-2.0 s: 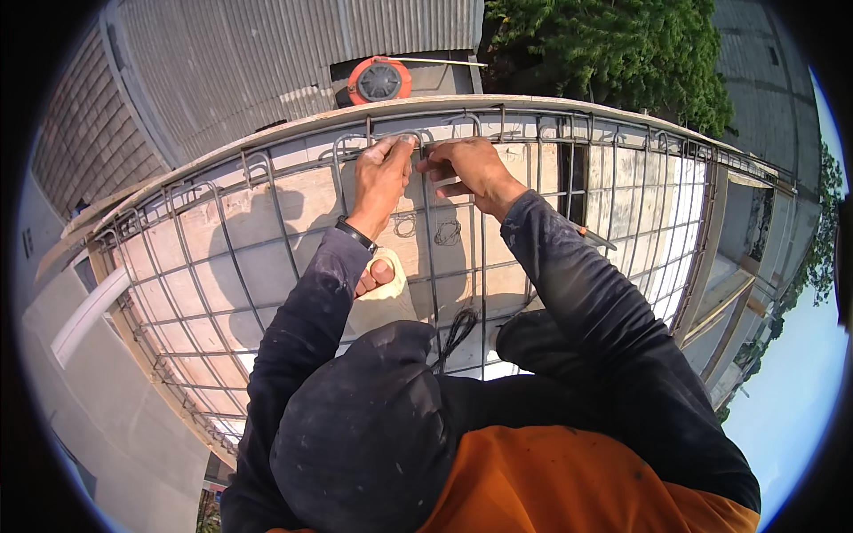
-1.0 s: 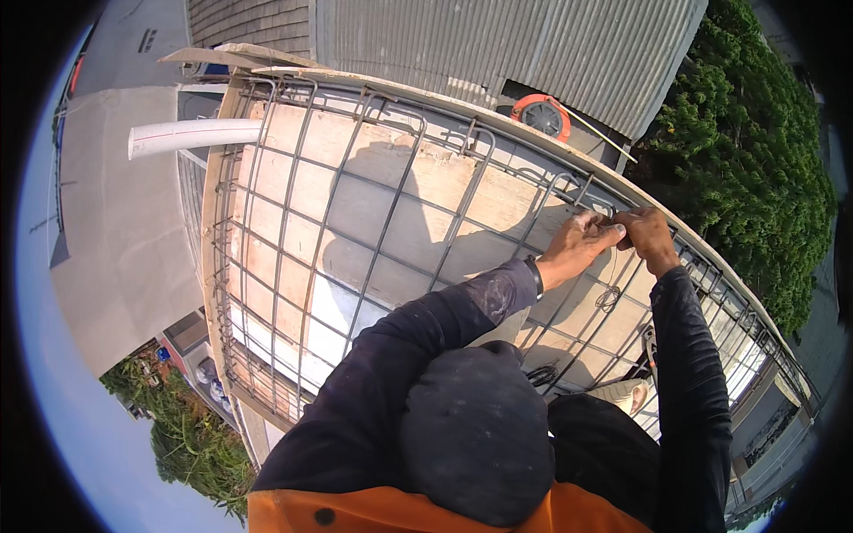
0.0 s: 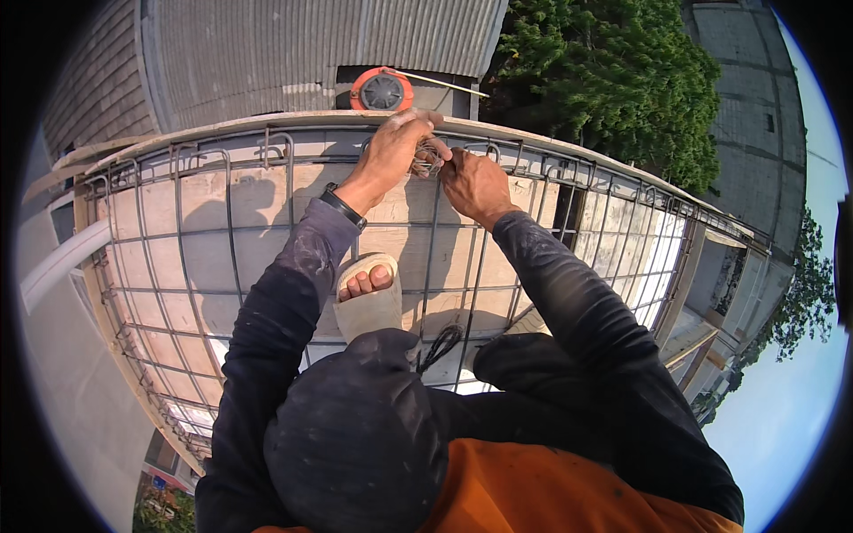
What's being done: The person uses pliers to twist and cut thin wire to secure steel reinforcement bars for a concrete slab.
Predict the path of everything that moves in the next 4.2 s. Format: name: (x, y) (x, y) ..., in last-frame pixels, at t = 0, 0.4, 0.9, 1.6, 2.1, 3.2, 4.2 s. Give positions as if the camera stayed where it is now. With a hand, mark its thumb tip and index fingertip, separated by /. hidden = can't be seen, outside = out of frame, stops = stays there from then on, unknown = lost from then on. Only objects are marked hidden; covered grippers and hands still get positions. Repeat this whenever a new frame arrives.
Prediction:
pliers with orange and black handles: (561, 267) (561, 267) (554, 266) (561, 272) (517, 217) (503, 156) (519, 175)
small coil of thin tie wire: (425, 160) (508, 198) (511, 182) (511, 180) (512, 180) (509, 187) (478, 169)
left hand: (426, 123)/(440, 125) (428, 159)/(446, 141) (435, 159)/(437, 146) (444, 173)/(443, 153) (443, 169)/(446, 159) (435, 154)/(443, 144) (490, 204)/(497, 176)
right hand: (440, 171)/(450, 166) (450, 158)/(438, 169) (562, 292)/(570, 263) (554, 280)/(554, 283) (526, 237)/(524, 227) (505, 175)/(503, 141) (546, 192)/(523, 148)

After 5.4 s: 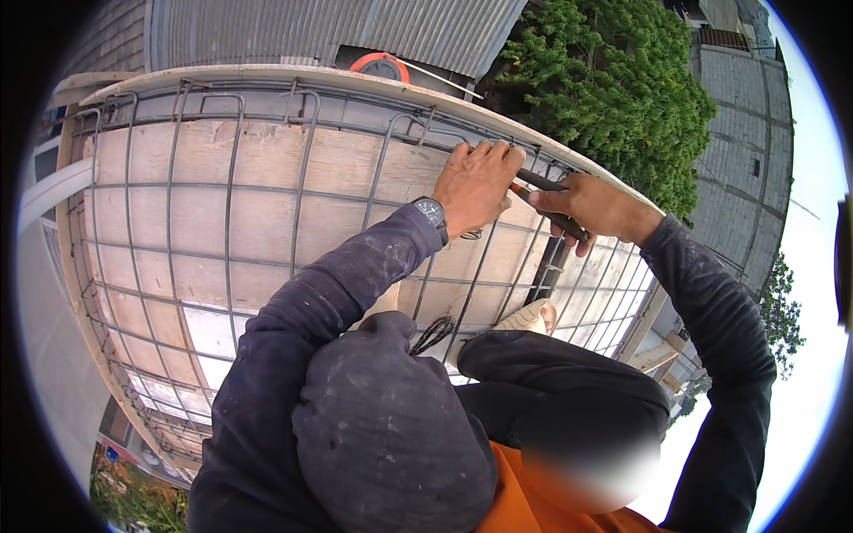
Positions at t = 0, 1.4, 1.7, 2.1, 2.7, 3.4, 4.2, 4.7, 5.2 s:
pliers with orange and black handles: (533, 191) (497, 188) (493, 197) (479, 192) (482, 193) (481, 212) (517, 236) (539, 247) (544, 250)
small coil of thin tie wire: (471, 232) (414, 117) (412, 116) (411, 121) (401, 135) (351, 180) (401, 220) (434, 247) (491, 242)
left hand: (500, 194)/(513, 159) (424, 128)/(408, 120) (421, 130)/(405, 120) (422, 129)/(407, 118) (416, 142)/(413, 124) (385, 123)/(383, 110) (361, 113)/(358, 102) (445, 176)/(451, 172) (460, 206)/(456, 210)
right hand: (532, 193)/(556, 225) (475, 220)/(468, 225) (466, 217)/(453, 226) (463, 216)/(449, 220) (457, 217)/(440, 223) (472, 243)/(483, 227) (516, 264)/(534, 235) (515, 271)/(535, 239) (491, 219)/(477, 222)

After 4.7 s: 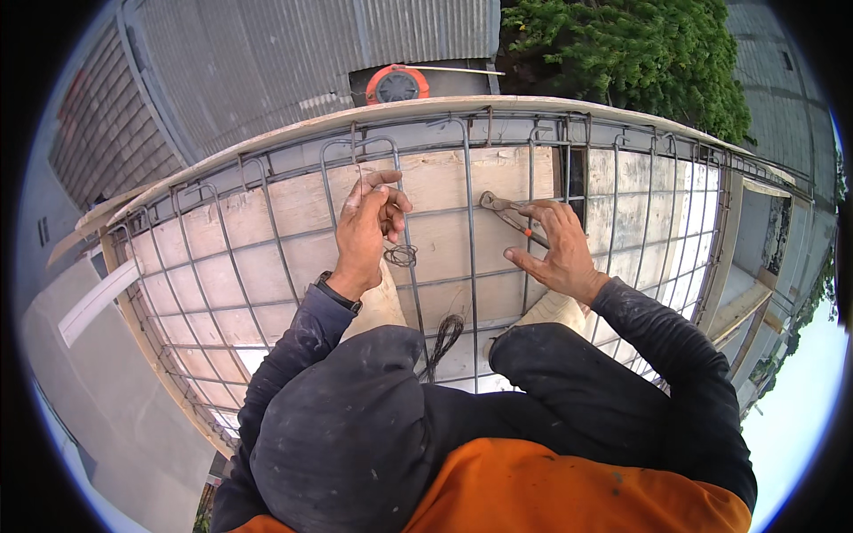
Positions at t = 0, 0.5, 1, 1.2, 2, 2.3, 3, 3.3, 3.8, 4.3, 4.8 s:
small coil of thin tie wire: (400, 255) (463, 231) (428, 201) (427, 182) (415, 178) (402, 181) (377, 201) (367, 205) (364, 200) (362, 195) (359, 189)
left hand: (382, 183)/(398, 175) (403, 208)/(413, 210) (354, 175)/(362, 175) (329, 154)/(336, 135) (328, 138)/(331, 140) (344, 135)/(347, 147) (342, 138)/(347, 147) (343, 136)/(345, 147) (341, 139)/(339, 144) (327, 136)/(338, 140) (341, 136)/(335, 130)
right hand: (511, 254)/(525, 211) (459, 206)/(453, 213) (411, 208)/(410, 196) (413, 183)/(414, 173) (392, 161)/(392, 172) (377, 157)/(374, 161) (371, 170)/(373, 171) (367, 169)/(368, 166) (368, 177)/(365, 172) (374, 169)/(378, 165) (363, 158)/(362, 155)

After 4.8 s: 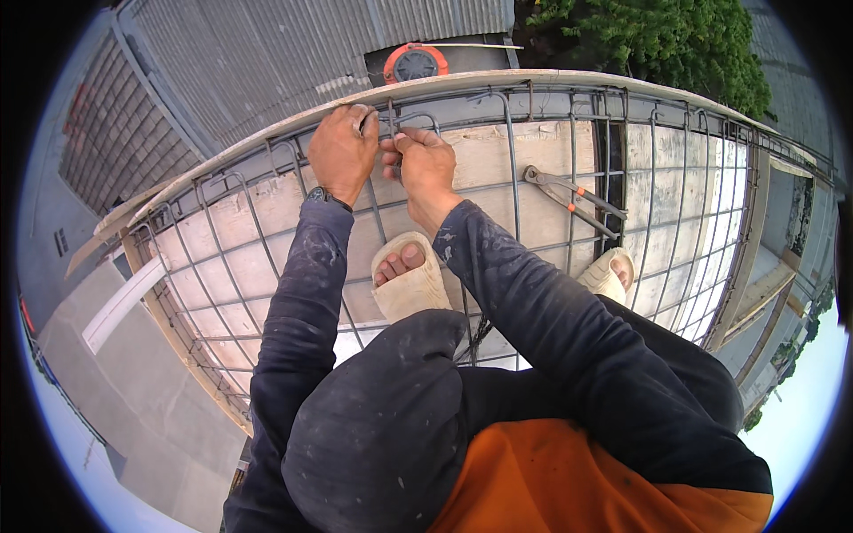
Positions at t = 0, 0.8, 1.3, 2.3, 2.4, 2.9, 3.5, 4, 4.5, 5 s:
pliers with orange and black handles: (574, 199) (574, 199) (574, 199) (574, 199) (574, 199) (574, 199) (574, 199) (569, 197) (580, 194) (466, 115)
small coil of thin tie wire: (397, 168) (400, 171) (398, 158) (394, 129) (384, 129) (380, 119) (436, 131) (430, 131) (427, 151) (436, 149)
left hand: (375, 114)/(368, 108) (379, 111)/(380, 106) (384, 112)/(383, 109) (391, 130)/(380, 107) (389, 128)/(380, 107) (380, 124)/(375, 106) (404, 126)/(418, 106) (390, 133)/(391, 116) (388, 126)/(393, 111) (371, 112)/(379, 117)
right hand: (399, 136)/(397, 132) (397, 137)/(391, 146) (398, 135)/(393, 144) (388, 109)/(403, 125) (403, 95)/(409, 106) (401, 126)/(402, 116) (384, 175)/(389, 154) (585, 216)/(585, 181) (593, 222)/(595, 191) (538, 113)/(486, 81)

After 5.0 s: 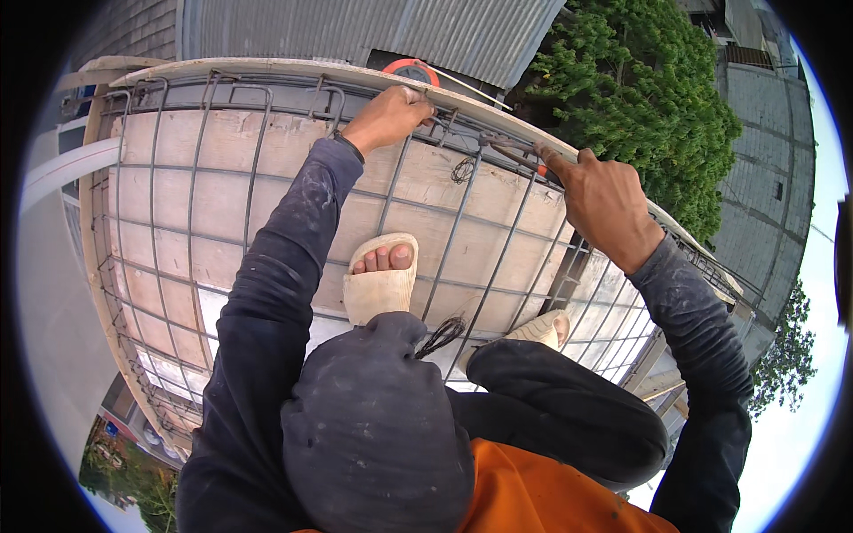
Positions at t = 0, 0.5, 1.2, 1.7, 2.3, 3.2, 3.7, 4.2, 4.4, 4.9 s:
pliers with orange and black handles: (536, 163) (524, 125) (490, 135) (502, 167) (522, 158) (519, 173) (532, 152) (521, 137) (505, 132) (508, 136)
left hand: (428, 110)/(424, 117) (437, 121)/(429, 127) (432, 117)/(432, 123) (450, 190)/(470, 157) (502, 151)/(511, 138) (514, 174)/(526, 126) (525, 167)/(530, 137) (502, 150)/(518, 127) (471, 138)/(478, 126) (445, 111)/(448, 108)
right hand: (577, 187)/(551, 143) (542, 144)/(529, 101) (516, 160)/(519, 140) (495, 172)/(505, 194) (538, 186)/(546, 135) (518, 161)/(536, 186) (527, 176)/(558, 154) (540, 157)/(559, 124) (545, 158)/(567, 150) (541, 151)/(564, 153)

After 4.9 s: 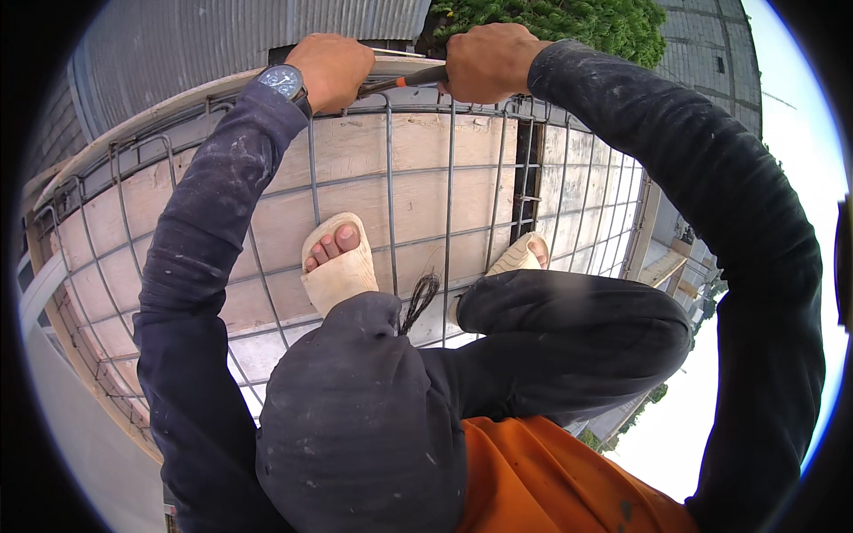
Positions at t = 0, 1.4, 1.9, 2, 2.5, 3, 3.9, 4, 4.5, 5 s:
pliers with orange and black handles: (407, 80) (523, 206) stops
small coil of thin tie wire: hidden (469, 171) (481, 156) (487, 156) (461, 142) (454, 132) (440, 112) (440, 112) (436, 105) (451, 112)
left hand: (337, 81)/(340, 77) (431, 137)/(424, 132) (436, 115)/(429, 103) (428, 104)/(427, 93) (428, 106)/(421, 100) (434, 107)/(427, 101) (444, 117)/(437, 106) (446, 115)/(437, 107) (441, 109)/(432, 102) (443, 108)/(439, 106)
right hand: (448, 83)/(475, 77) (456, 177)/(445, 168) (474, 149)/(465, 156) (479, 150)/(469, 154) (461, 141)/(452, 142) (458, 130)/(450, 129) (465, 94)/(457, 111) (458, 98)/(455, 112) (446, 113)/(450, 121) (446, 124)/(434, 130)

